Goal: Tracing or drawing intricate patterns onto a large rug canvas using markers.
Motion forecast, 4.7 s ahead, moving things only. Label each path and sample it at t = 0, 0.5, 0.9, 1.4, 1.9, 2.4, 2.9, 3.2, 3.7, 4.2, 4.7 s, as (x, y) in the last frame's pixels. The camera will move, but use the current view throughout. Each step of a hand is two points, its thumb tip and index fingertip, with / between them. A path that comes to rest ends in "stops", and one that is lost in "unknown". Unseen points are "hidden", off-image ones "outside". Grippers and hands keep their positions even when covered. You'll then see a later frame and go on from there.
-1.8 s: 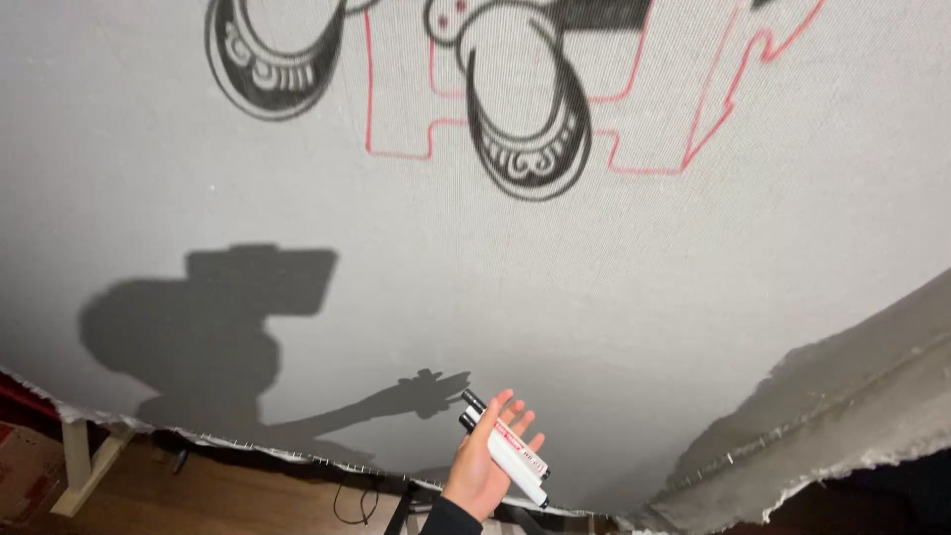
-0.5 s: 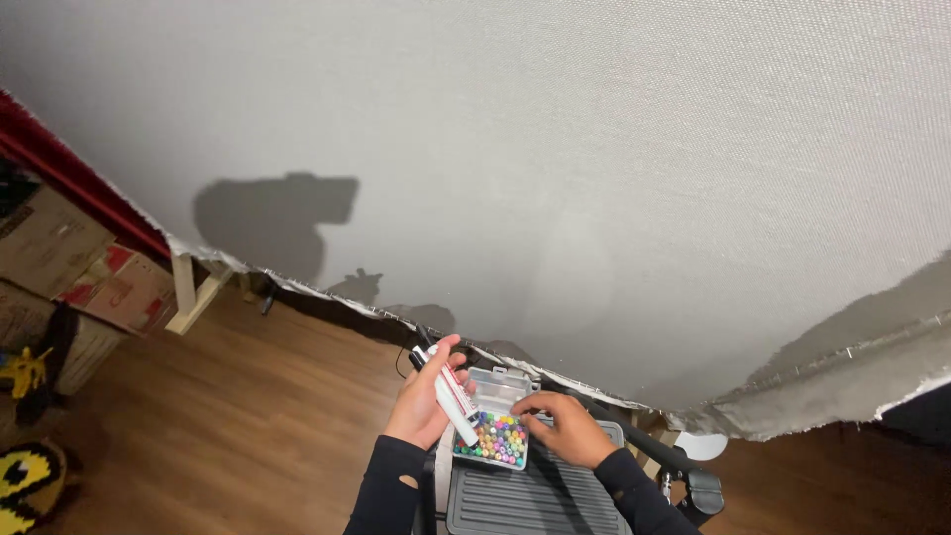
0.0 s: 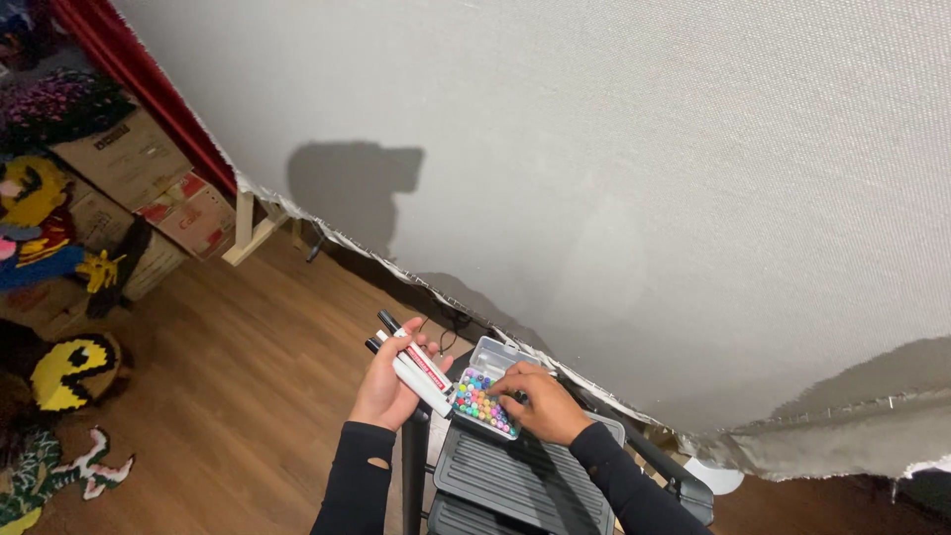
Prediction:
bunch of white markers with black caps: (415, 367) (417, 379) (435, 374) (454, 351) (433, 343) (447, 347) (481, 332) (534, 317) (651, 274) (573, 149) (575, 145)
thin white marker with bright red ends: hidden hidden (509, 363) (535, 422) (604, 400) (583, 388) (570, 320) (628, 301) (828, 220) (941, 10) outside
thin white marker with dark red end: (413, 367) (416, 380) (432, 374) (473, 354) (560, 389) (533, 377) hidden hidden hidden hidden hidden
left hand: (408, 336)/(419, 323) (409, 354)/(418, 333) (423, 343)/(440, 325) (444, 317)/(444, 312) (431, 293)/(434, 306) (455, 295)/(464, 310) (507, 296)/(526, 307) (571, 313)/(579, 337) (665, 275)/(636, 284) (600, 134)/(567, 165) (593, 127)/(577, 142)
right hand: (499, 404)/(491, 396) (483, 409)/(480, 394) (501, 367)/(500, 357) (505, 376)/(495, 390) (578, 394)/(585, 386) (517, 383)/(527, 362) (612, 284)/(575, 298) (672, 272)/(630, 286) (836, 193)/(783, 229) outside outside

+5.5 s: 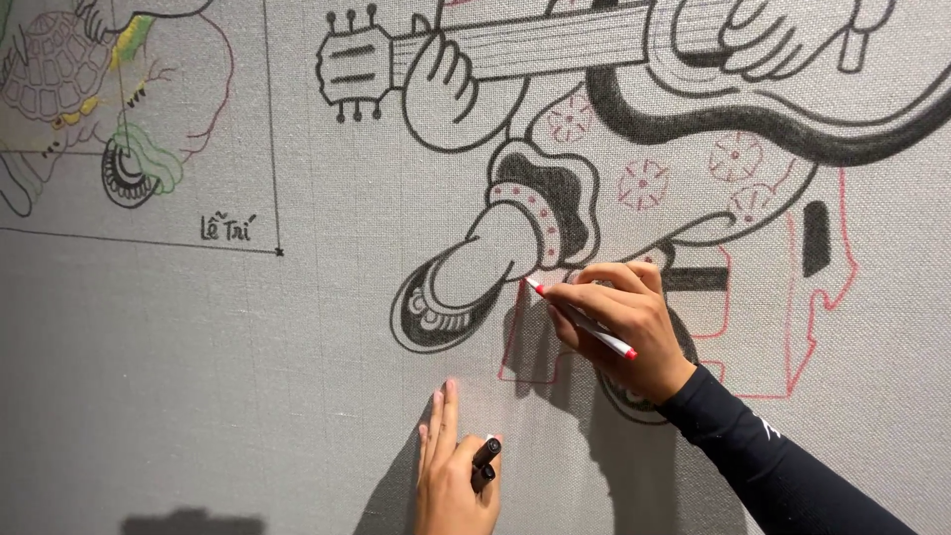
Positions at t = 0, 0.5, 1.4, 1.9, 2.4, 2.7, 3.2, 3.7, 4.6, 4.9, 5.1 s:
thin white marker with bright red ends: (582, 318) (586, 316) (587, 335) (593, 324) (597, 316) (603, 311) (603, 326) (607, 329) (616, 310) stops
right hand: (551, 317)/(550, 293) (552, 315)/(552, 292) (554, 337)/(551, 312) (560, 321)/(557, 296) (559, 315)/(563, 292) (565, 316)/(567, 292) (565, 333)/(565, 308) (570, 333)/(570, 310) (577, 312)/(579, 282) (584, 314)/(582, 290) (583, 308)/(583, 280)

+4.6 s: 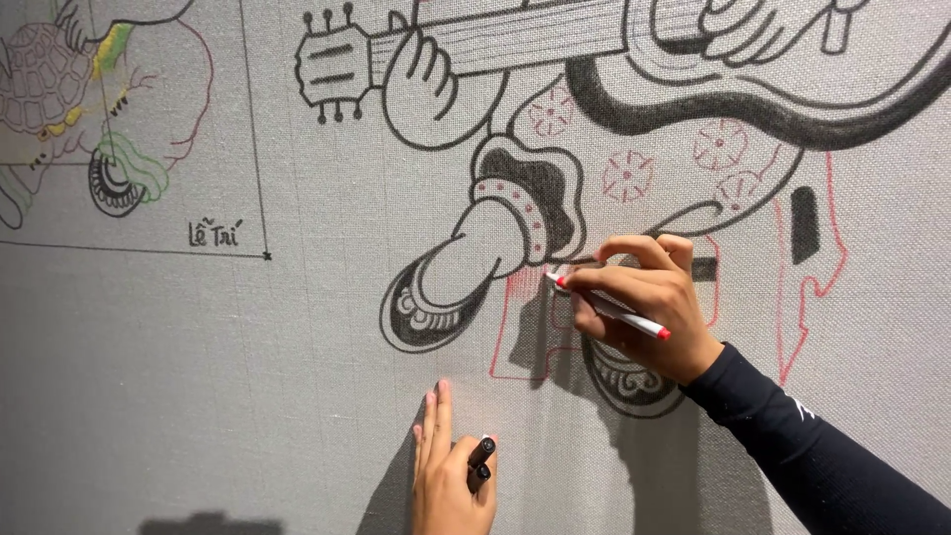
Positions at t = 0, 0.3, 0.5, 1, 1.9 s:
thin white marker with bright red ends: (609, 306) (614, 307) (612, 301) (616, 311) (613, 343)
right hand: (570, 309)/(571, 279) (578, 311)/(574, 286) (577, 304)/(576, 276) (580, 312)/(579, 289) (578, 342)/(575, 318)

